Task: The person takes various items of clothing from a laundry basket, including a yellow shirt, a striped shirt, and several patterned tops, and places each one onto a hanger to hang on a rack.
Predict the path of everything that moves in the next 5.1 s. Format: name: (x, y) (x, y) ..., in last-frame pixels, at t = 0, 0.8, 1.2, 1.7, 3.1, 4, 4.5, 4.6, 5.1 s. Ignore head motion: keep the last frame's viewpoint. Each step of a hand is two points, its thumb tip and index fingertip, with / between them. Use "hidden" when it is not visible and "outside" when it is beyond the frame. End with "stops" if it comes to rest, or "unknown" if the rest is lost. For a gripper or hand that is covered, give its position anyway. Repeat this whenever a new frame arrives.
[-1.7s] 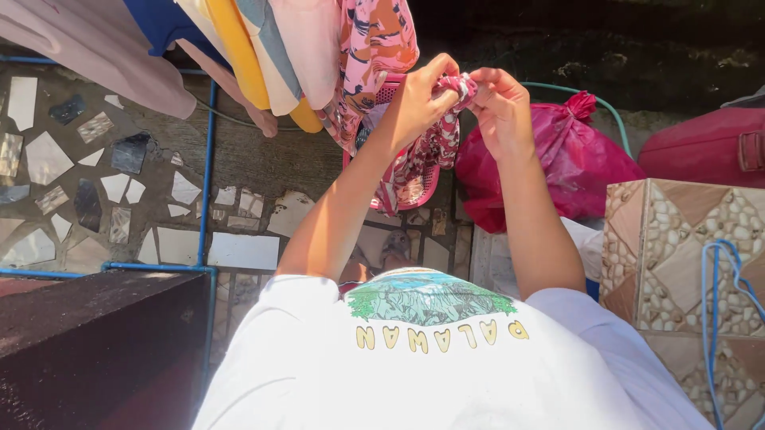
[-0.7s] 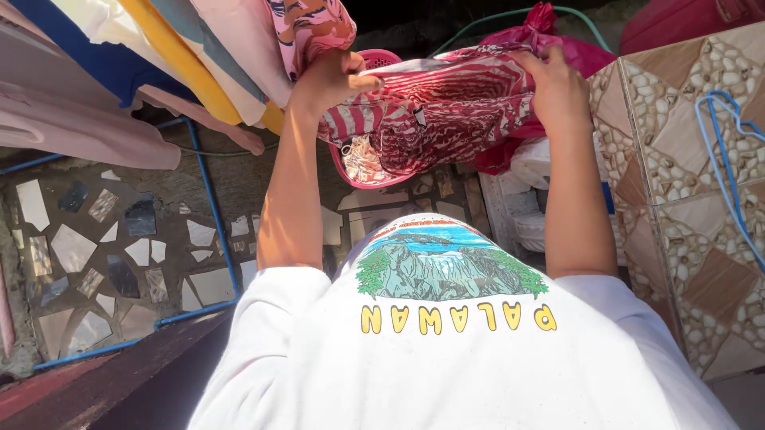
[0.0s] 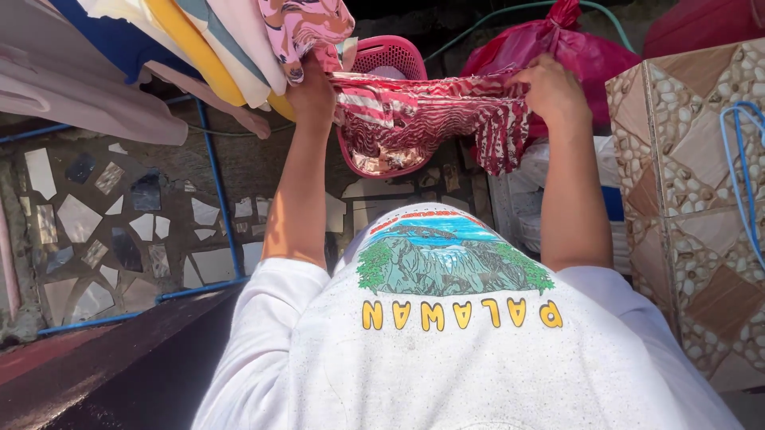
red and white patterned garment: (430, 113) (428, 89) (443, 99) (493, 142) (536, 376) (647, 350) (650, 348) (646, 351) (605, 378)
blue wire hanger: hidden hidden hidden hidden (660, 426) (763, 293) outside outside outside
left hand: (314, 67)/(306, 41) (341, 69)/(339, 72) (343, 57)/(341, 49) (533, 116)/(553, 61) (522, 308)/(546, 316) (695, 327)/(709, 326) (693, 315)/(714, 314) (694, 317)/(707, 317) (727, 363)/(698, 358)
right hand: (534, 90)/(508, 82) (539, 36)/(537, 22) (550, 67)/(543, 69) (552, 106)/(550, 114) outside (715, 327)/(748, 331) (724, 343)/(724, 340) (719, 354)/(719, 352) (671, 373)/(692, 370)

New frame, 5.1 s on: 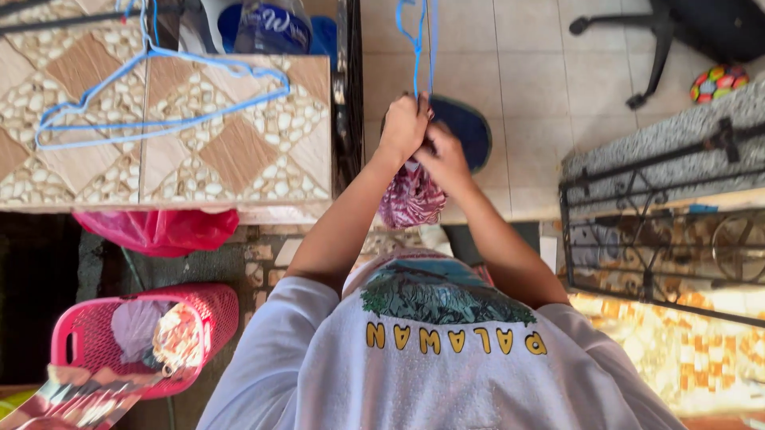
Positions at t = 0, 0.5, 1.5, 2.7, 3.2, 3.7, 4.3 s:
red and white patterned garment: (412, 195) (354, 238) (272, 293) outside outside (61, 425) (35, 422)
blue wire hanger: (422, 42) (418, 129) (273, 264) (78, 357) outside outside outside
left hand: (426, 94)/(423, 110) (407, 183)/(404, 183) (234, 299)/(208, 286) (11, 423)/outside outside outside outside
right hand: (415, 144)/(417, 126) (397, 148)/(417, 119) (309, 258)/(314, 262) (151, 369)/(115, 385) (150, 356)/(95, 386) (143, 312)/(128, 323) (42, 357)/(13, 371)

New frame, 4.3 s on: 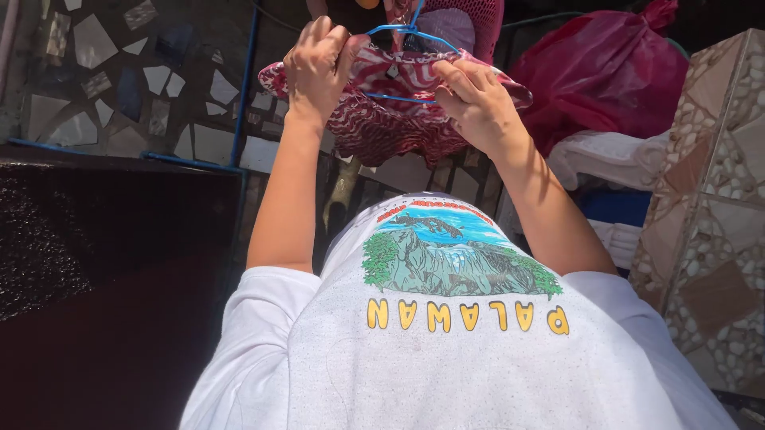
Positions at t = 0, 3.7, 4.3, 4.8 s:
red and white patterned garment: (394, 105) outside outside outside
blue wire hanger: (404, 60) outside outside hidden
left hand: (368, 42)/(345, 48) outside outside unknown
right hand: (458, 96)/(454, 81) outside outside outside

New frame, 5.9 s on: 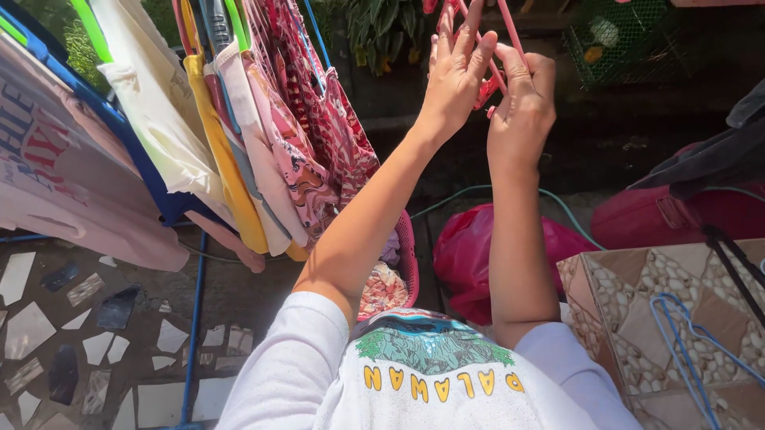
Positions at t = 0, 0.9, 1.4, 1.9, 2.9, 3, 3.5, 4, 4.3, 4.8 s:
white garment: (390, 247) (390, 247) (390, 247) (330, 208) (324, 200) (335, 203) (378, 209) (412, 250) (405, 248) (389, 259)
left hand: (492, 45)/outside (415, 166)/(415, 156) (320, 237)/(318, 220) (311, 258)/(307, 249) (346, 222)/(344, 210) (351, 213)/(358, 208) (373, 173)/(389, 172) (403, 263)/(399, 236) (399, 211)/(406, 212) (415, 217)/(420, 215)
right hand: (509, 83)/(500, 46) (440, 186)/(426, 173) (351, 208)/(348, 206) (344, 231)/(343, 230) (378, 177)/(367, 179) (399, 171)/(386, 170) (413, 255)/(414, 224) (449, 236)/(438, 231) (449, 239)/(437, 233) (422, 237)/(423, 217)

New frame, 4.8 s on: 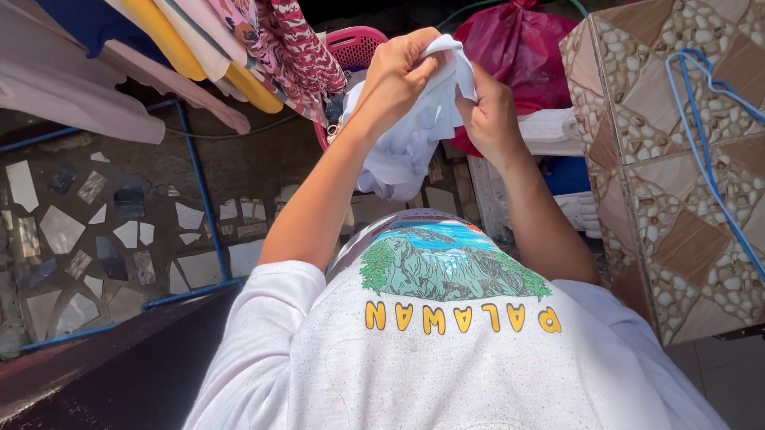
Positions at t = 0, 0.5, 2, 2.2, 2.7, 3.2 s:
white garment: (412, 125) (444, 102) (565, 135) (595, 108) (537, 104) (514, 105)
black plastic hanger: hidden hidden hidden outside (736, 18) (717, 35)
left hand: (436, 61)/(444, 57) (383, 113)/(393, 109) (676, 107)/outside (747, 42)/outside (659, 36)/outside (617, 34)/outside
right hand: (449, 91)/(448, 61) (502, 17)/(474, 20) (618, 118)/(598, 103) (651, 74)/(651, 49) (644, 70)/(686, 39) (639, 86)/(642, 70)

